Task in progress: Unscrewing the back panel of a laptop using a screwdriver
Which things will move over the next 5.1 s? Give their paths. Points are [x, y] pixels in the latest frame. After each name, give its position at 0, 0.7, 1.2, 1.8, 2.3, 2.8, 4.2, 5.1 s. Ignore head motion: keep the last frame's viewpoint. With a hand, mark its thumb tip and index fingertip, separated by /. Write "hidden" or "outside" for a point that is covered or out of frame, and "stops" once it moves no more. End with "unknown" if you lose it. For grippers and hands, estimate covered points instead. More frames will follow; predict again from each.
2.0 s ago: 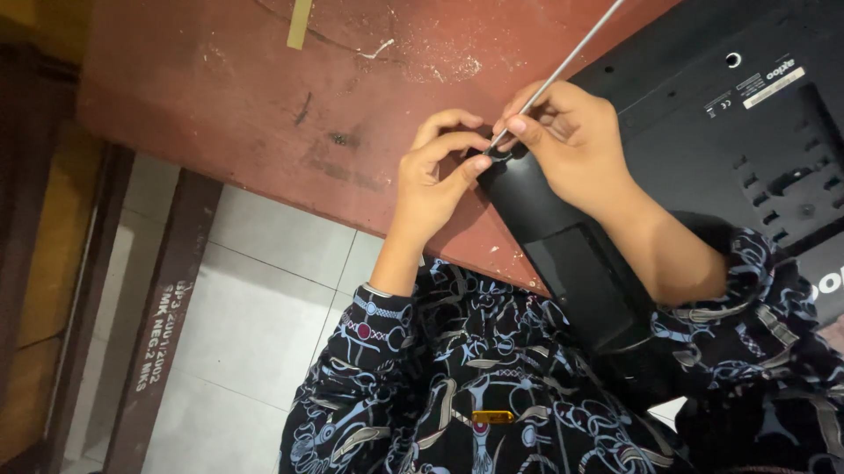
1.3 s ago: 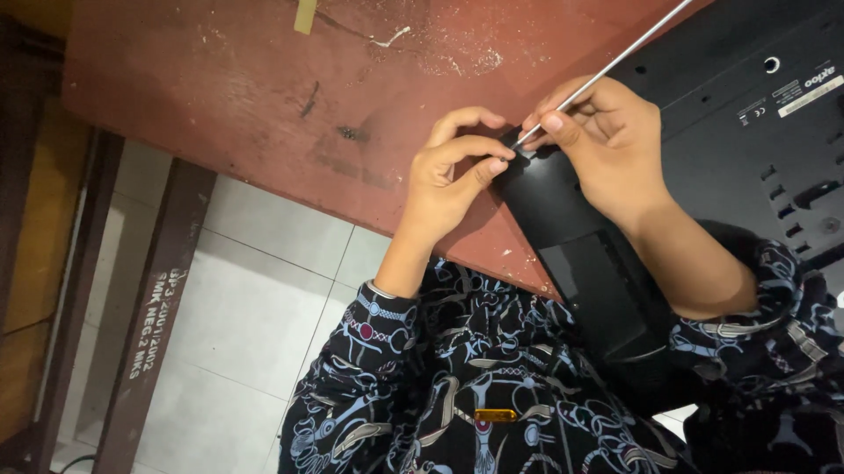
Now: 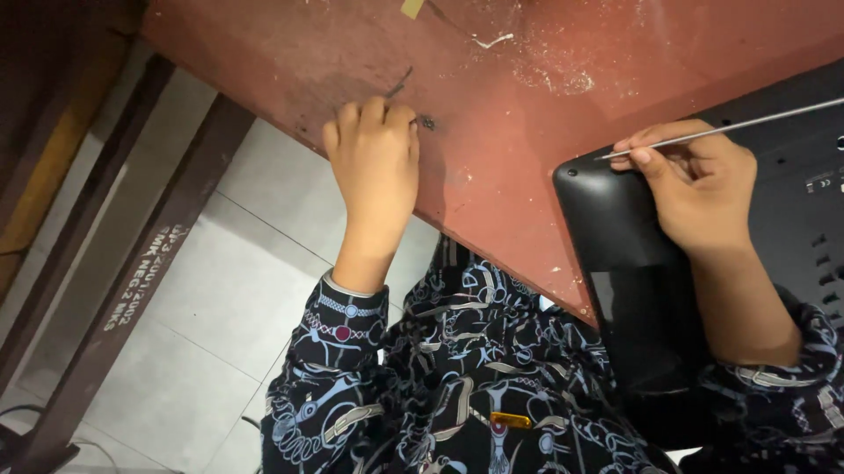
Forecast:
orange-handled screwdriver: [745, 125] [734, 130] [729, 135] [725, 138] [724, 140] [723, 143] stops
left hand: [406, 131]/[407, 127] [409, 125]/[420, 123] [408, 128]/[423, 115] [409, 133]/[421, 121] [411, 132]/[423, 121] [418, 140]/[430, 118] [431, 137]/[434, 128] [432, 136]/[431, 128]
right hand: [635, 145]/[637, 147] [630, 149]/[634, 150] [630, 151]/[634, 152] [630, 153]/[633, 153] [629, 157]/[633, 155] stops

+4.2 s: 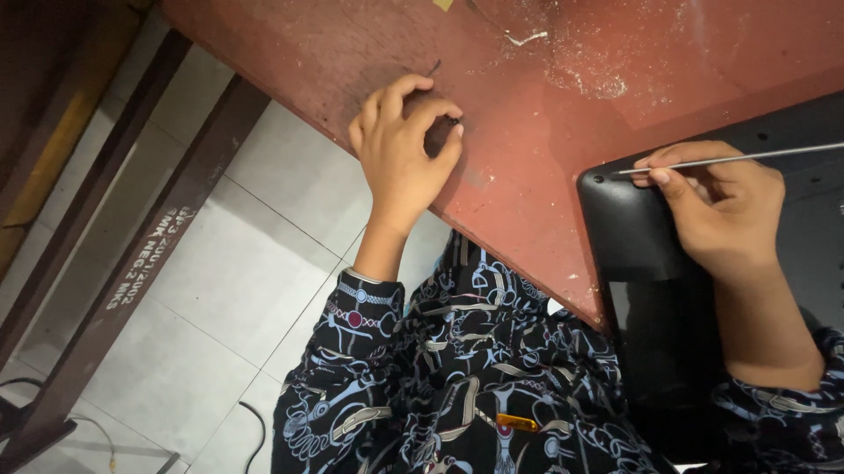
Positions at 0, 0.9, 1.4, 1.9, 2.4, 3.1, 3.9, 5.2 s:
orange-handled screwdriver: [754, 155] [754, 157] [754, 158] [757, 158] [756, 158] [766, 142] outside [835, 416]
black Axioo laptop: [794, 263] [794, 263] [794, 263] [794, 263] [794, 263] [794, 263] [794, 263] [759, 197]
left hand: [453, 132]/[457, 124] [455, 131]/[455, 123] [454, 131]/[456, 122] [452, 132]/[454, 117] [451, 132]/[454, 118] [421, 142]/[428, 96] [391, 131]/[399, 96] [602, 124]/[601, 73]
right hand: [654, 166]/[654, 167] [654, 167]/[655, 167] [653, 167]/[654, 166] [652, 167]/[651, 170] [650, 168]/[650, 171] [656, 153]/[654, 159] outside outside/[823, 308]

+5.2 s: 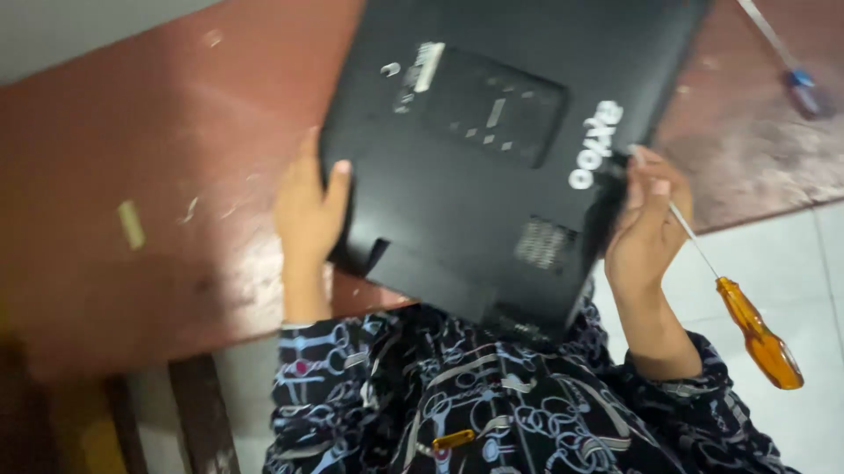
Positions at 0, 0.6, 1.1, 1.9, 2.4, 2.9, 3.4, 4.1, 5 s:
orange-handled screwdriver: [713, 273] [640, 230] [569, 188] [475, 318] [475, 295] [462, 324] [426, 303] [364, 325] [386, 297]
black Axioo laptop: [494, 132] [495, 192] [511, 205] [505, 200] [541, 176] stops
left hand: [343, 164]/[311, 132] [415, 307]/[347, 260] [435, 366]/[371, 310] [431, 391]/[427, 314] [446, 408]/[467, 353] [441, 403]/[452, 327] [294, 393]/[299, 347] [342, 403]/[300, 395] [363, 371]/[343, 345]

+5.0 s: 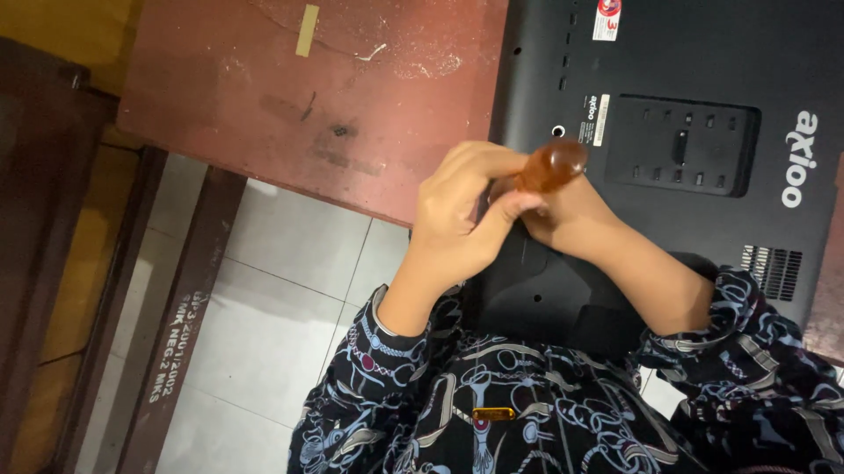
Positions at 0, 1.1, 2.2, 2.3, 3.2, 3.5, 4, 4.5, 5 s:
orange-handled screwdriver: [530, 176] [527, 176] [519, 195] [517, 192] [518, 190] [518, 188] [523, 190] [527, 185] [520, 188]
left hand: [538, 191]/[532, 161] [524, 194]/[522, 163] [526, 205]/[515, 187] [522, 202]/[514, 184] [512, 200]/[512, 192] [513, 200]/[507, 187] [515, 199]/[513, 192] [513, 198]/[515, 189] [515, 202]/[512, 180]
right hand: [514, 203]/[531, 210] [501, 217]/[513, 214] [504, 218]/[503, 206] [503, 214]/[502, 210] [505, 206]/[497, 193] [501, 206]/[500, 204] [505, 207]/[500, 205] [504, 202]/[500, 206] [502, 209]/[503, 208]

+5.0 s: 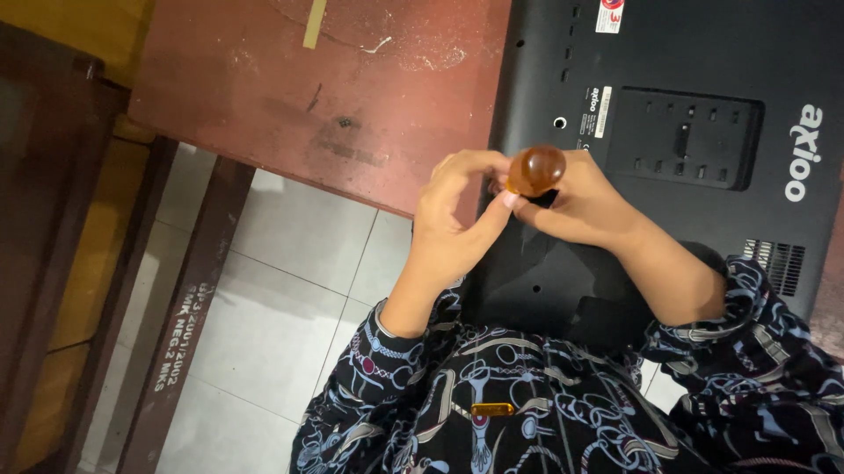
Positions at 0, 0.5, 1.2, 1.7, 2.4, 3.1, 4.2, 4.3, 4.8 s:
orange-handled screwdriver: [522, 178] [520, 189] [518, 179] [520, 181] [518, 176] [527, 176] [520, 185] [521, 190] [518, 159]
left hand: [516, 190]/[513, 168] [520, 194]/[513, 177] [522, 195]/[505, 181] [513, 190]/[506, 182] [519, 191]/[511, 176] [517, 191]/[513, 177] [517, 193]/[505, 183] [518, 198]/[510, 179] [466, 176]/[475, 154]

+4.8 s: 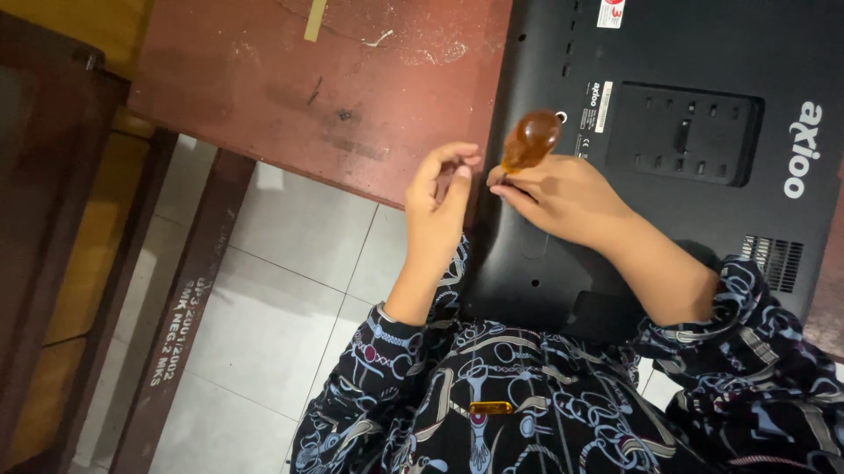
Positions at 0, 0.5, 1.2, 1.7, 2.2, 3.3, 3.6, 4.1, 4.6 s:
orange-handled screwdriver: [518, 154] [603, 95] [628, 77] [652, 73] [612, 84] [622, 92] [641, 82] [637, 79] [644, 67]
small black screw: hidden [486, 192] hidden hidden [546, 212] [544, 199] [539, 202] [509, 177] hidden
left hand: [466, 170]/[475, 149] [486, 192]/[491, 173] [539, 174]/[519, 141] [486, 165]/[496, 145] [468, 185]/[487, 148] [538, 201]/[541, 198] [535, 199]/[542, 199] [505, 181]/[505, 175] [324, 131]/[324, 131]
right hand: [495, 189]/[508, 188] [513, 163]/[511, 168] [585, 116]/[575, 113] [604, 103]/[600, 103] [565, 172]/[559, 172] [578, 148]/[570, 149] [600, 120]/[594, 119] [593, 120]/[586, 121] [593, 134]/[589, 127]

